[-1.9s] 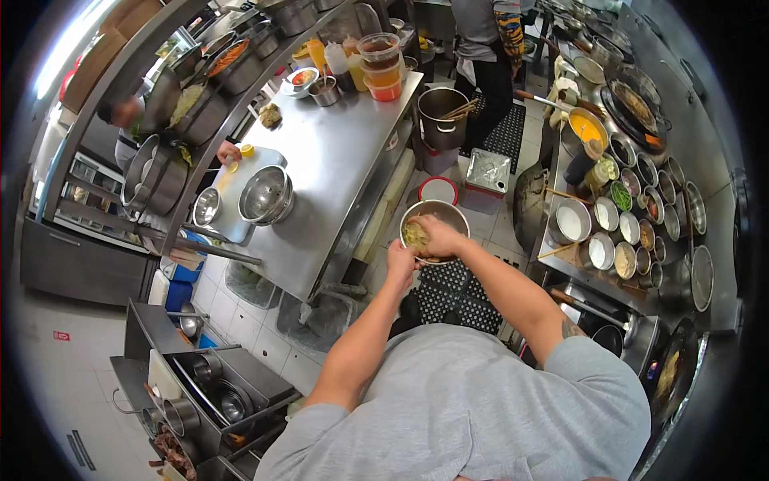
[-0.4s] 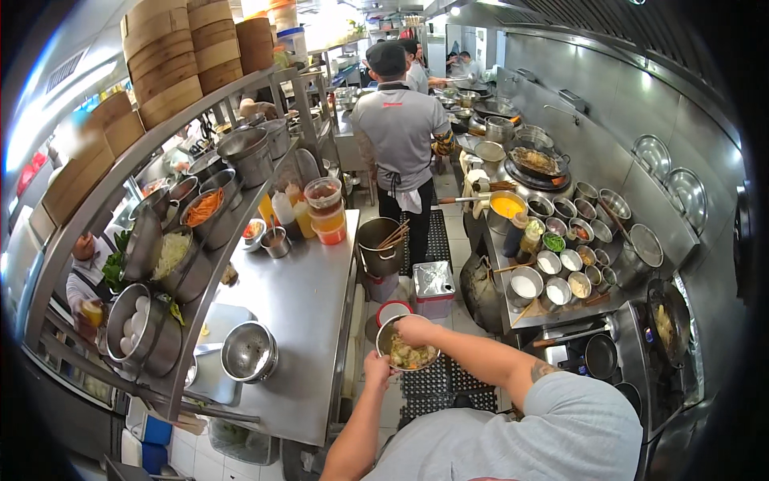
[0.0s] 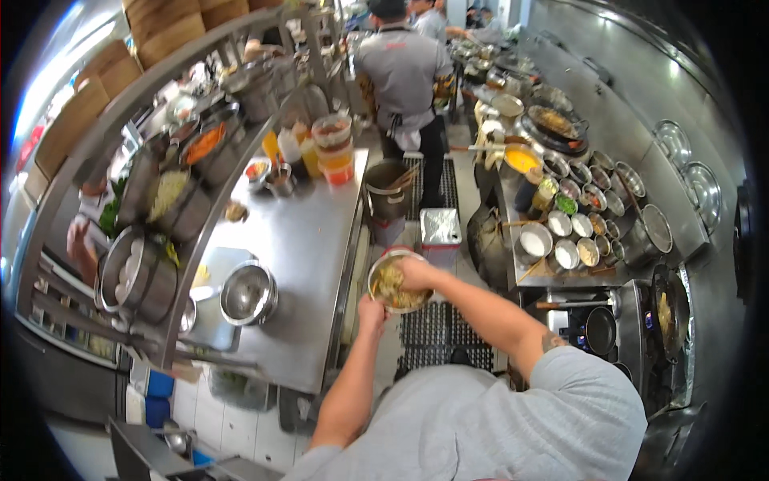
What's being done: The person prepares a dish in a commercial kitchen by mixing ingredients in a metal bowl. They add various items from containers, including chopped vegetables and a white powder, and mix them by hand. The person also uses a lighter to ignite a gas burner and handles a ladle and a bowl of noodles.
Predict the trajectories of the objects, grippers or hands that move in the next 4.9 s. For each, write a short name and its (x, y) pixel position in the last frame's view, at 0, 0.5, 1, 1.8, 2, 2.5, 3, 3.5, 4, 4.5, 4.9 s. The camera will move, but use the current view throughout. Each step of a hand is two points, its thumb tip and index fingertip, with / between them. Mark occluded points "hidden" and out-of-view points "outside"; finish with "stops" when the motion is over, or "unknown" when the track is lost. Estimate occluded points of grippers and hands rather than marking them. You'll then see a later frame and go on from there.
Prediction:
metal mixing bowl of vegetable mixture: (400, 280) (394, 281) (402, 285) (393, 282) (403, 281) (399, 282) (392, 275) (411, 280) (422, 273) (415, 275) (409, 278)
left hand: (386, 299)/(384, 294) (380, 299)/(379, 295) (387, 304)/(385, 298) (381, 301)/(380, 295) (388, 300)/(386, 295) (385, 303)/(384, 297) (379, 293)/(378, 292) (398, 298)/(395, 292) (406, 292)/(405, 286) (398, 291)/(398, 283) (391, 294)/(391, 288)
right hand: (401, 287)/(394, 270) (401, 291)/(387, 264) (398, 299)/(391, 281) (399, 293)/(390, 268) (398, 282)/(397, 267) (397, 281)/(391, 264) (390, 285)/(388, 260) (410, 283)/(411, 272) (427, 275)/(427, 261) (415, 282)/(412, 258) (410, 289)/(406, 270)

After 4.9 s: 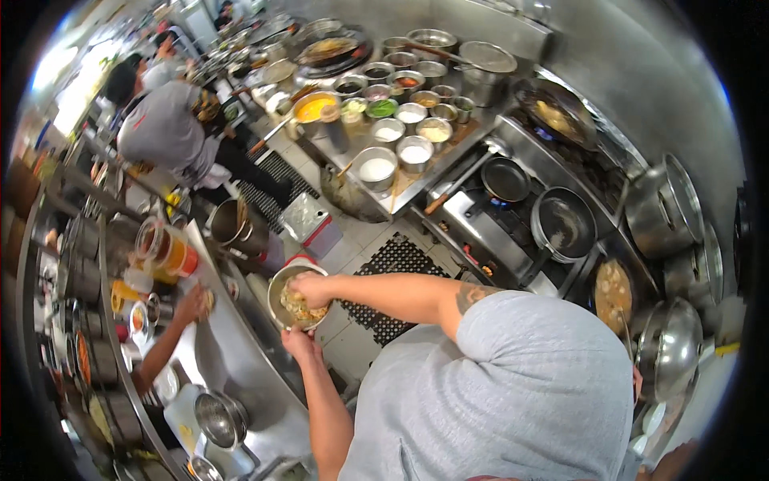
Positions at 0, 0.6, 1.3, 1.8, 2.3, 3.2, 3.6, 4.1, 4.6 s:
metal mixing bowl of vegetable mixture: (299, 297) (298, 295) (289, 304) (285, 319) (288, 397) outside outside outside outside
left hand: (299, 323)/(294, 318) (301, 322)/(295, 318) (295, 328)/(289, 325) (294, 341)/(287, 337) (306, 416)/(302, 415) outside outside outside outside
right hand: (308, 306)/(292, 293) (298, 302)/(282, 288) (299, 314)/(271, 303) (293, 320)/(266, 316) (284, 399)/(278, 412) outside outside unknown

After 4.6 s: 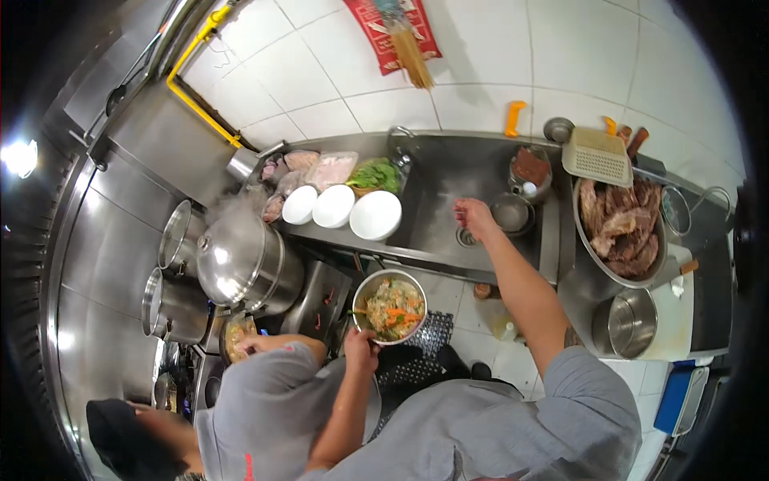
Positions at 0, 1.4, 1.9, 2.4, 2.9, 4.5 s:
metal mixing bowl of vegetable mixture: (389, 307) (369, 304) (371, 304) (378, 308) (393, 328) outside
left hand: (373, 332)/(369, 325) (367, 332)/(363, 329) (370, 332)/(365, 330) (377, 338)/(374, 335) (388, 355)/(384, 352) outside
right hand: (459, 201)/(457, 203) (445, 181)/(446, 181) (438, 180)/(438, 178) (431, 170)/(432, 172) (402, 129)/(401, 132) outside

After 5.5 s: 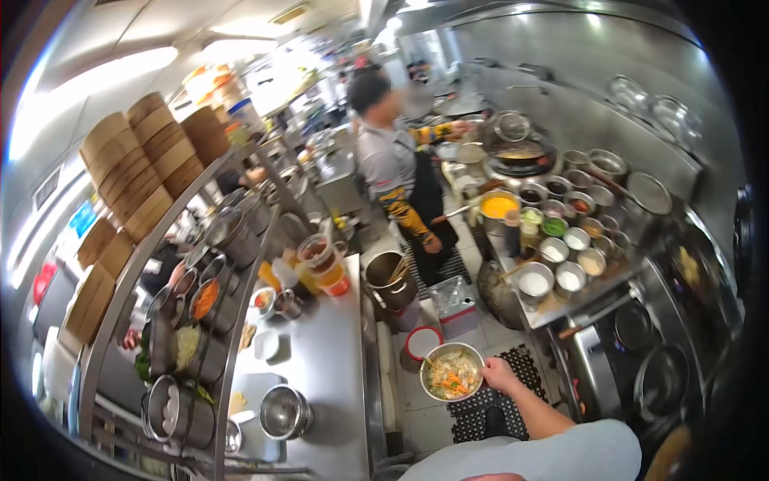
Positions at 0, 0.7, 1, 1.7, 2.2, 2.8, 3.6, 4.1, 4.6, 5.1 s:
metal mixing bowl of vegetable mixture: (453, 373) (458, 308) (468, 261) (374, 195) (325, 198) (311, 199) (290, 196) stops
white powder scoop: hidden hidden hidden (247, 222) (246, 223) (246, 214) (243, 208) (267, 177) (253, 216) (240, 204)
left hand: (391, 461)/(380, 453) (270, 221)/(259, 214) (265, 196)/(264, 196) (237, 219)/(240, 217) (242, 221)/(243, 221) (239, 209)/(239, 208) (229, 214)/(228, 215) (257, 175)/(257, 174) (248, 221)/(244, 220) (230, 207)/(228, 211)
right hand: (481, 372)/(483, 373) (485, 293)/(490, 297) (495, 244)/(501, 245) (393, 176)/(400, 177) (343, 180)/(348, 184) (326, 179)/(331, 184) (305, 177)/(310, 186) stops

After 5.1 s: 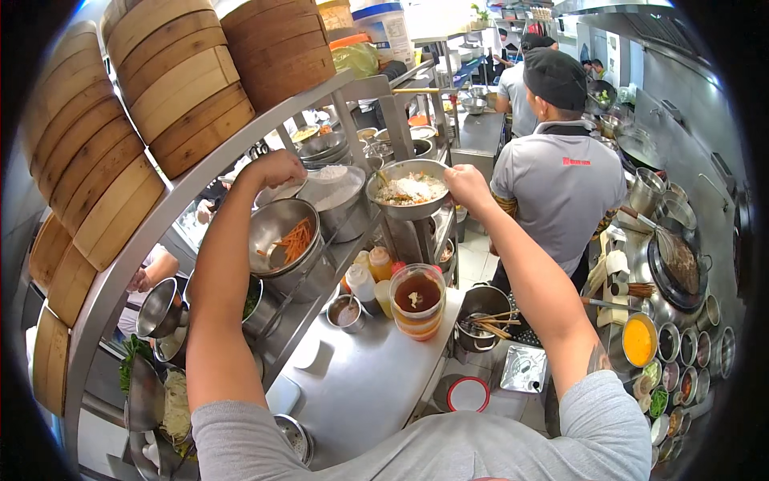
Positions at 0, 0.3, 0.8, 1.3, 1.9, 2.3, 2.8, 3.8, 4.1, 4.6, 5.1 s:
metal mixing bowl of vegetable mixture: (411, 189) (412, 188) (408, 191) (409, 188) (410, 187) (407, 189) (404, 193) (467, 379) (484, 417) (485, 450) (499, 456)
white powder scoop: (324, 174) (380, 158) (344, 191) (323, 174) (327, 181) (332, 194) (355, 168) hidden hidden hidden hidden
left hand: (305, 175)/(300, 180) (355, 149)/(355, 144) (328, 196)/(324, 193) (300, 176)/(295, 179) (320, 168)/(319, 165) (319, 192)/(313, 192) (328, 163)/(322, 164) (444, 390)/(446, 385) (459, 428)/(460, 423) (461, 461)/(463, 456) (479, 468)/(480, 463)
right hand: (450, 174)/(448, 189) (449, 175)/(450, 186) (445, 179)/(448, 184) (447, 174)/(446, 183) (447, 170)/(448, 183) (447, 171)/(445, 189) (445, 179)/(440, 191) (501, 373)/(509, 367) (461, 413)/(466, 407) (473, 456)/(475, 432) (498, 459)/(495, 442)

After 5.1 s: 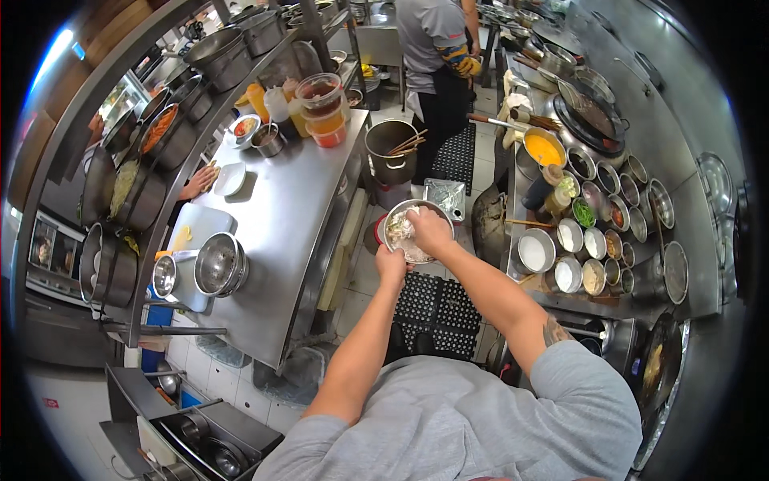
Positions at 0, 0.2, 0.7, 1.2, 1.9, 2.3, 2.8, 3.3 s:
metal mixing bowl of vegetable mixture: (418, 233) (419, 241) (442, 254) (450, 267) (445, 274) (437, 274) (443, 269) (444, 269)
left hand: (402, 249)/(402, 245) (403, 252)/(402, 247) (420, 262)/(422, 256) (425, 276)/(426, 271) (417, 272)/(420, 264) (413, 278)/(416, 269) (420, 276)/(418, 269) (421, 275)/(419, 270)
right hand: (418, 237)/(410, 217) (419, 259)/(406, 238) (435, 262)/(433, 241) (445, 249)/(462, 248) (423, 287)/(443, 258) (437, 279)/(439, 256) (444, 279)/(455, 257) (441, 275)/(451, 253)

